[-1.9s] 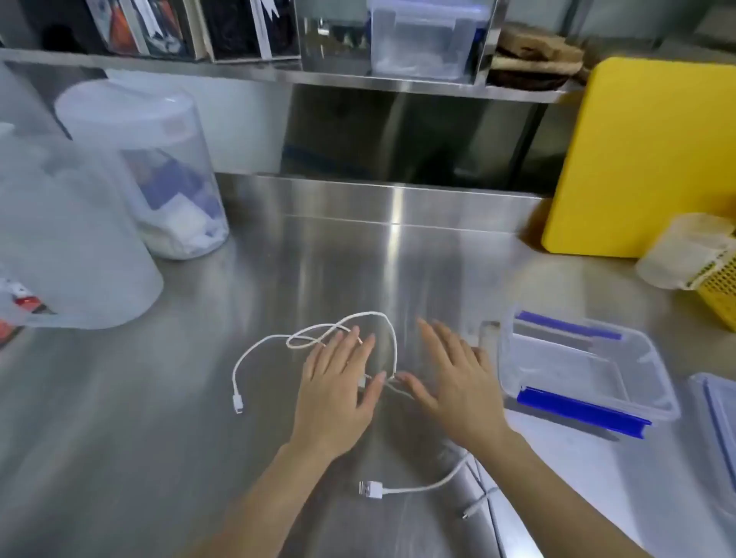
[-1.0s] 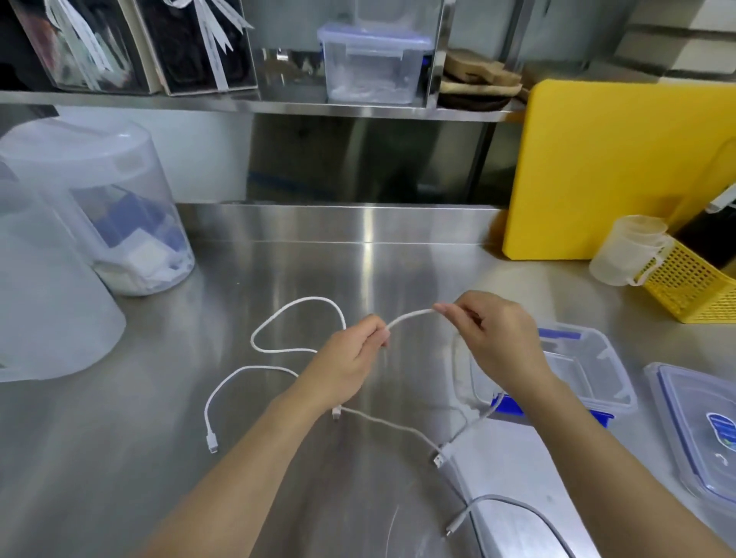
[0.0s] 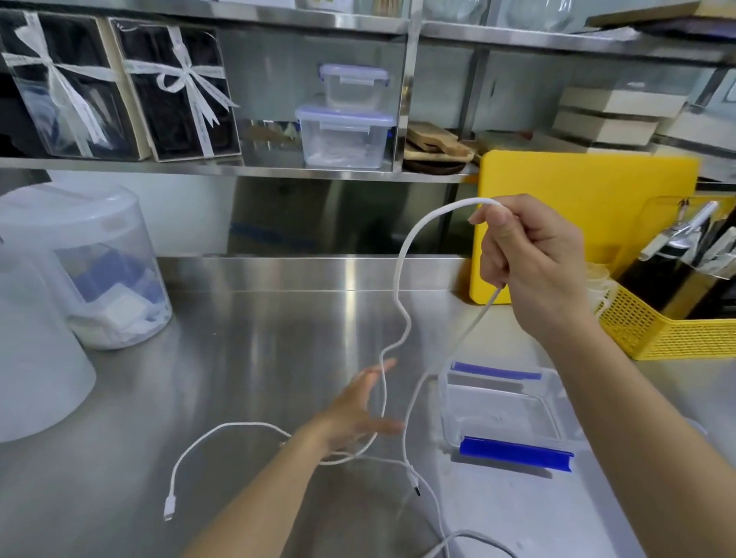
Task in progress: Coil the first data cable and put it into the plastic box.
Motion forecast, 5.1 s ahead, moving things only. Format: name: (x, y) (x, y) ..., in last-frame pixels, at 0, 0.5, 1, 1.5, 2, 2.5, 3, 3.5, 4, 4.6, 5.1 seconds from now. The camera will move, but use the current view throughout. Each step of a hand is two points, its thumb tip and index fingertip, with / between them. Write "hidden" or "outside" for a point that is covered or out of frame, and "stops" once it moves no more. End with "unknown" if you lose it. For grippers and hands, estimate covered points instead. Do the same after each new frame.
white data cable: (425, 221) (449, 324) (411, 361) (472, 328) (445, 314) (377, 322) (384, 364) (391, 352) (352, 264) (331, 301) (367, 316)
left hand: (407, 426)/(396, 366) (350, 281)/(366, 283) (354, 274)/(356, 270) (369, 310)/(360, 332) (265, 232)/(292, 235) (365, 303)/(376, 329) (374, 281)/(409, 332) (391, 288)/(393, 312) (296, 211)/(293, 215) (325, 222)/(341, 233) (395, 288)/(397, 311)
right hand: (488, 201)/(470, 215) (492, 304)/(532, 264) (387, 323)/(378, 302) (455, 225)/(445, 242) (452, 325)/(452, 323) (384, 321)/(370, 319) (393, 305)/(393, 331) (412, 284)/(410, 297) (406, 328)/(408, 325) (416, 378)/(392, 367) (411, 280)/(411, 287)

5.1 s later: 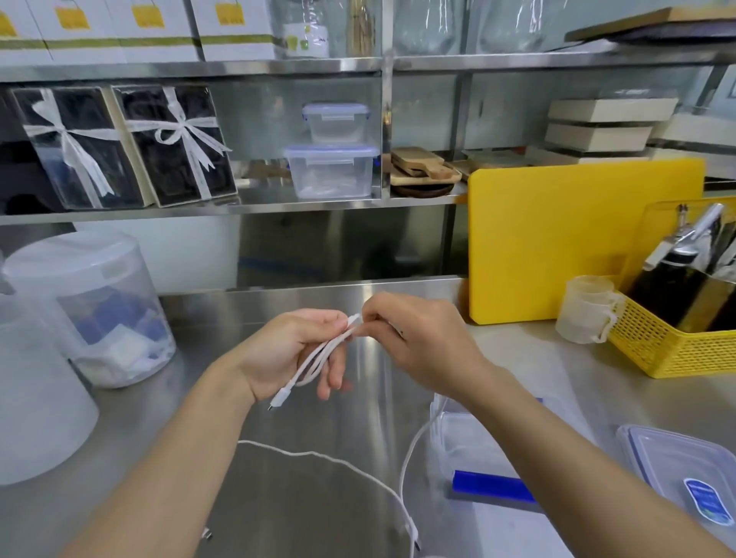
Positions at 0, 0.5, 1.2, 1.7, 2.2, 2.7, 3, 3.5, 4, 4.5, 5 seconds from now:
white data cable: (328, 351) (354, 324) (292, 302) (284, 306) (329, 354) (346, 371) (362, 349) (364, 360) (370, 346) (383, 355) (402, 342)
left hand: (351, 321)/(354, 345) (355, 320)/(357, 340) (261, 263)/(274, 265) (258, 275)/(264, 275) (350, 315)/(362, 337) (363, 348)/(357, 374) (352, 296)/(355, 332) (360, 324)/(350, 352) (351, 312)/(348, 341) (369, 313)/(372, 342) (377, 303)/(382, 331)
right hand: (362, 314)/(367, 320) (374, 297)/(388, 298) (403, 363)/(373, 319) (411, 372)/(393, 330) (351, 352)/(348, 354) (354, 361)/(351, 349) (365, 316)/(361, 320) (399, 318)/(405, 335) (405, 323)/(401, 326) (389, 343)/(391, 311) (409, 328)/(388, 328)

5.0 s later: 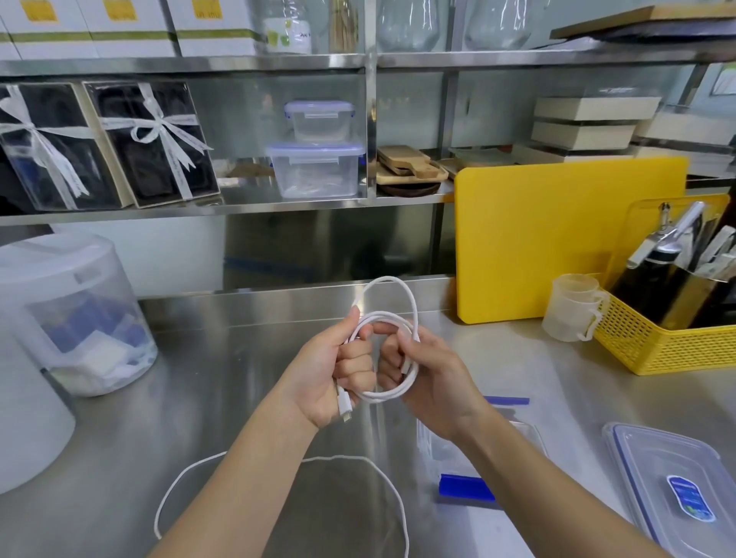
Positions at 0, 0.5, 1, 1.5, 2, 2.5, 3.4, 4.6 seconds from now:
white data cable: (383, 349) (377, 344) (345, 363) (360, 392) (370, 387) (367, 380) (344, 393) (366, 411)
left hand: (358, 307)/(362, 337) (350, 295)/(353, 329) (329, 308)/(326, 341) (344, 347)/(340, 386) (353, 372)/(362, 383) (349, 375)/(325, 362) (323, 365)/(335, 378) (352, 372)/(374, 381)
right hand: (389, 334)/(368, 334) (409, 338)/(377, 360) (410, 375)/(410, 400) (368, 354)/(371, 373) (381, 353)/(386, 363) (381, 353)/(384, 362) (386, 379)/(366, 367) (360, 391)/(367, 383)

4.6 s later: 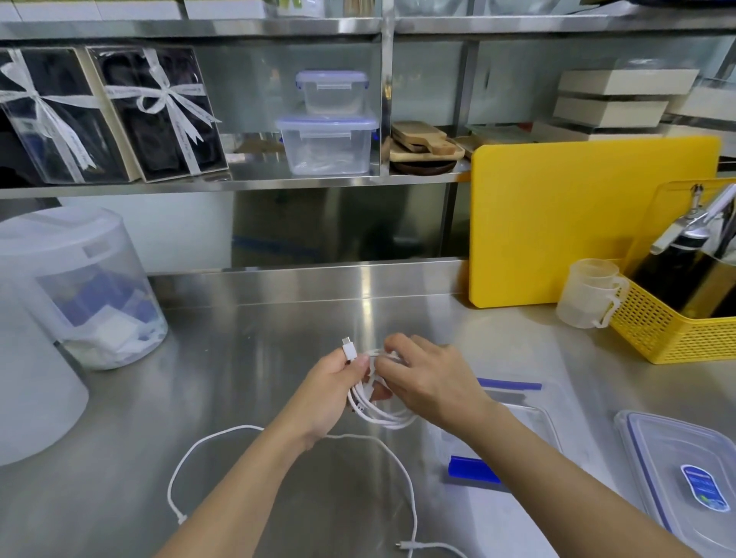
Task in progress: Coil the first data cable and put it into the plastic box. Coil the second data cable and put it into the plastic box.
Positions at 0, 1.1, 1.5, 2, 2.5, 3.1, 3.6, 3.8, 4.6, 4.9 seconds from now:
white data cable: (379, 391) (432, 383) (491, 401) (488, 426) (476, 424) stops
white data cable: (359, 436) (359, 436) (359, 436) (359, 436) (359, 436) (359, 436) (393, 453) (392, 435) (354, 369) (335, 331)
left hand: (366, 352)/(387, 362) (405, 385)/(398, 368) (465, 387)/(466, 380) (463, 399)/(460, 397) (452, 371)/(441, 364) outside/(408, 527) (414, 513)/(413, 498) (348, 424)/(363, 438) (164, 360)/(188, 356) (98, 351)/(105, 354)
right hand: (373, 371)/(380, 363) (443, 363)/(452, 361) (503, 386)/(510, 389) (497, 413)/(499, 417) (498, 381)/(502, 374) (419, 546)/(427, 533) (416, 507)/(411, 502) (409, 451)/(413, 466) (376, 371)/(380, 365) (352, 352)/(356, 340)

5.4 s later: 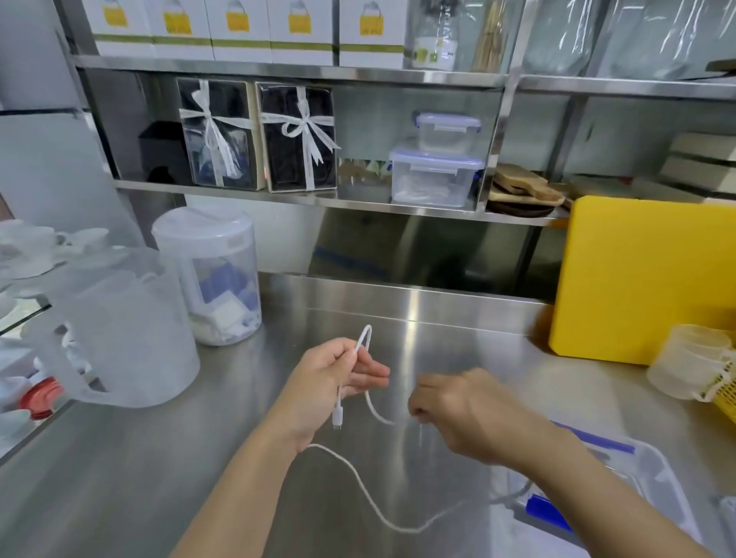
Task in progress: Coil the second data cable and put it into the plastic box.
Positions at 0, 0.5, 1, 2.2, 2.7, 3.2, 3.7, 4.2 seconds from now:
white data cable: (391, 423) (387, 406) (449, 343) (380, 236) (384, 299) (371, 302) (376, 345) (411, 372)
left hand: (352, 352)/(370, 367) (387, 377)/(400, 403) (354, 302)/(357, 332) (320, 258)/(330, 281) (379, 281)/(411, 270) (333, 265)/(337, 277) (365, 292)/(374, 308) (431, 339)/(437, 367)
right hand: (434, 420)/(422, 416) (396, 363)/(393, 374) (433, 354)/(437, 365) (474, 228)/(478, 224) (444, 293)/(447, 300) (434, 352)/(436, 358) (421, 396)/(419, 401) (431, 343)/(422, 349)

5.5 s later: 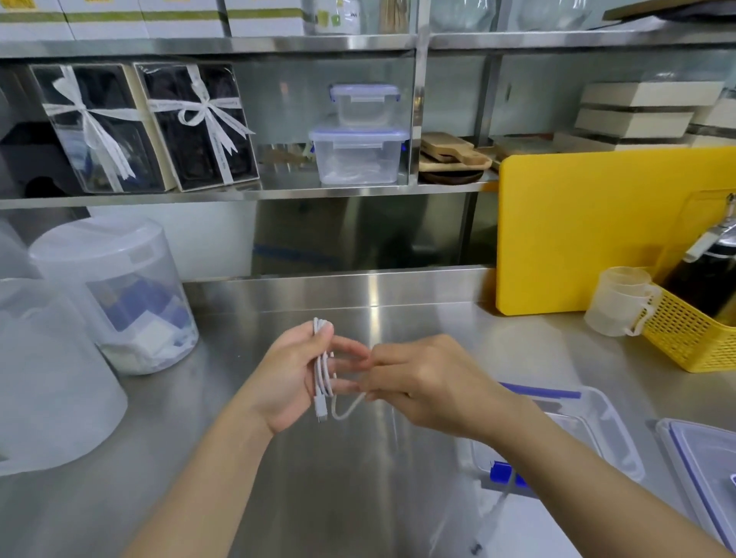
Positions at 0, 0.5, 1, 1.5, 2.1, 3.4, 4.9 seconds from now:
white data cable: (328, 376) (359, 399) (370, 375) (353, 404) (336, 387) (376, 376) (396, 383)
left hand: (335, 326)/(347, 348) (382, 357)/(369, 395) (362, 332)/(348, 376) (377, 352)/(358, 387) (349, 352)/(331, 372) (366, 327)/(365, 357) (397, 334)/(393, 358)
right hand: (367, 389)/(353, 394) (369, 375)/(364, 332) (368, 343)/(372, 360) (351, 399)/(356, 378) (423, 378)/(419, 367) (387, 358)/(402, 357) (402, 352)/(399, 369)

